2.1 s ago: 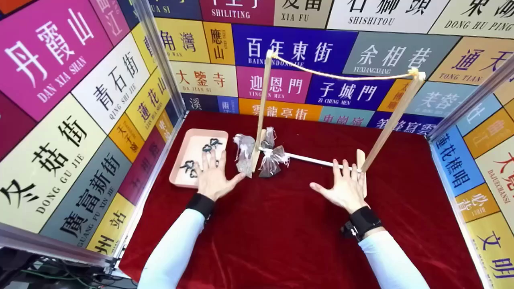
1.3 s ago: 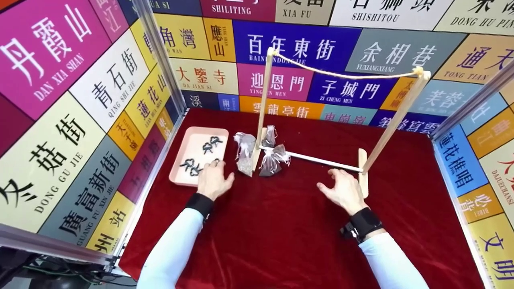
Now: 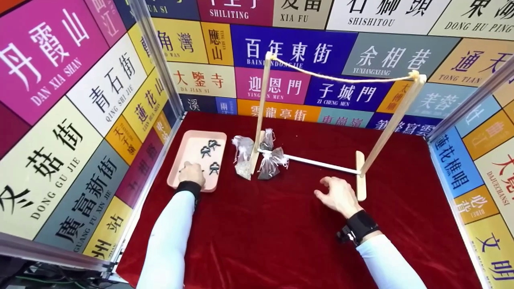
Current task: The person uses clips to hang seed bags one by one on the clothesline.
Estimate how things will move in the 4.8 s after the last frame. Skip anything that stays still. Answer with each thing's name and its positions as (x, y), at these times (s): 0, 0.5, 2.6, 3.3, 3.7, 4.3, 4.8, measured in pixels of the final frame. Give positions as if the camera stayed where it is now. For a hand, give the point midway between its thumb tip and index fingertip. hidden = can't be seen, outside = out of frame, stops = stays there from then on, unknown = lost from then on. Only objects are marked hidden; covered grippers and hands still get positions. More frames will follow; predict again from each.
dark teal clip: hidden hidden (285, 160) (290, 164) (290, 154) (292, 90) (296, 74)
mesh bag of pale seeds: (243, 168) (243, 168) (243, 168) (245, 168) (249, 160) (271, 139) (274, 125)
right hand: (324, 183) (318, 181) (292, 160) (303, 165) (305, 155) (307, 96) (313, 75)

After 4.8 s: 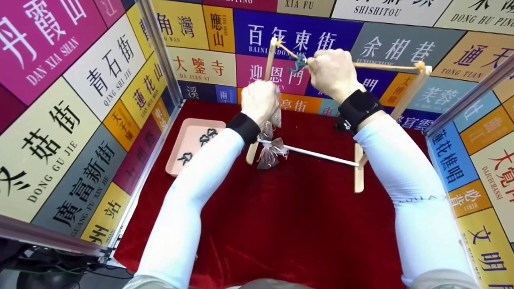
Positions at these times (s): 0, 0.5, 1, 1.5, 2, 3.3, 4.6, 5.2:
dark teal clip: (300, 63) (294, 75) stops
mesh bag of pale seeds: (275, 114) (283, 97) (285, 94) stops
left hand: (278, 89) (288, 70) (290, 68) (290, 76) (280, 81) (207, 134) (197, 157) (207, 145)
right hand: (318, 64) (308, 69) (306, 77) (305, 77) (319, 100) (332, 136) (330, 149) (328, 153)

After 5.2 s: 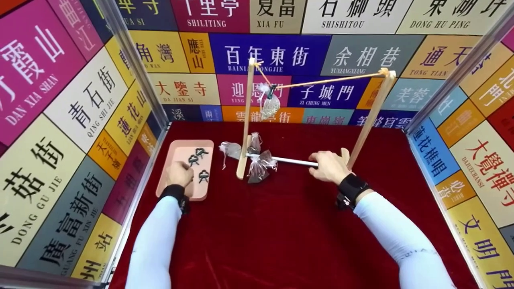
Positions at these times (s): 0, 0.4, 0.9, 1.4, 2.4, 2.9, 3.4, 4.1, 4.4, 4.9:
dark teal clip: hidden (197, 153) (222, 151) (257, 159) (275, 160) (286, 159) (289, 147) (298, 85) (299, 95) (300, 100)
mesh bag of dark seeds: (258, 173) (258, 173) (258, 173) (258, 173) (258, 173) (261, 177) (268, 168) (289, 152) (288, 133) (289, 119)
left hand: (195, 165) (210, 150) (236, 149) (266, 155) (261, 151) (258, 166) (268, 160) (289, 134) (292, 113) (291, 95)
right hand: (315, 161) (310, 162) (297, 159) (278, 163) (292, 163) (297, 161) (308, 149) (320, 90) (320, 88) (316, 96)

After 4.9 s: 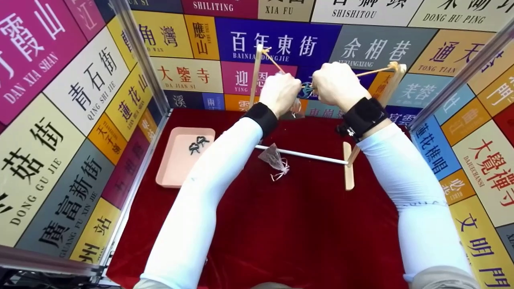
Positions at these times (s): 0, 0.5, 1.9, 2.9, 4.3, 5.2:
dark teal clip: (204, 164) (204, 164) (204, 164) (204, 164) hidden (215, 147)
left hand: (298, 85) (309, 78) (279, 100) (215, 136) (210, 166) (226, 144)
right hand: (324, 87) (320, 86) (323, 111) (332, 141) (329, 159) (323, 161)

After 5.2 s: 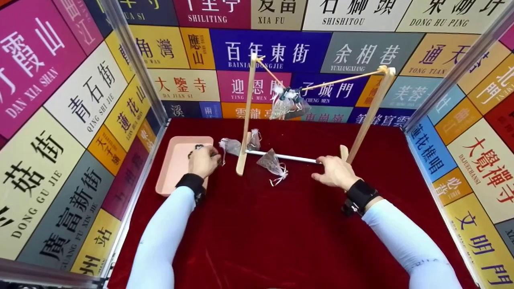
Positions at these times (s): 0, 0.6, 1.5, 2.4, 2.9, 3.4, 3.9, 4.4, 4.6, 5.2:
dark teal clip: (214, 154) (238, 151) (282, 164) (295, 166) (300, 168) (297, 163) (288, 112) (280, 83) stops
mesh bag of brown seeds: (269, 161) (269, 161) (269, 161) (271, 157) (270, 162) (272, 162) (265, 132) (265, 105) stops
left hand: (224, 151) (250, 148) (287, 153) (284, 165) (286, 178) (272, 161) (264, 119) (266, 81) (269, 78) (275, 76)
right hand: (320, 165) (310, 166) (291, 167) (312, 172) (314, 173) (311, 168) (309, 118) (298, 86) (296, 89) (289, 88)

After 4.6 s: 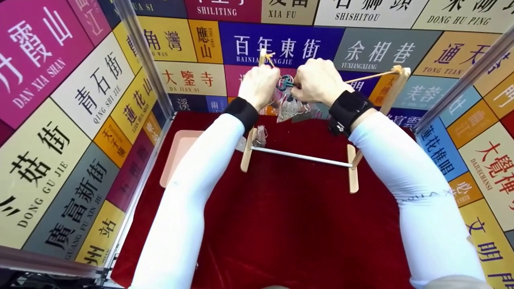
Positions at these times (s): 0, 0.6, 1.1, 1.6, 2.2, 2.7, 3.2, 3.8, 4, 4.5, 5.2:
dark teal clip: hidden hidden hidden hidden hidden hidden (198, 149) hidden hidden hidden (266, 155)
left hand: (278, 74) (284, 72) (284, 79) (273, 79) (217, 111) (203, 146) (209, 154) (207, 162) (204, 163) (208, 154) (272, 148)
right hand: (306, 87) (299, 85) (303, 86) (318, 116) (326, 136) (329, 150) (331, 165) (329, 172) (329, 173) (328, 173) (296, 158)

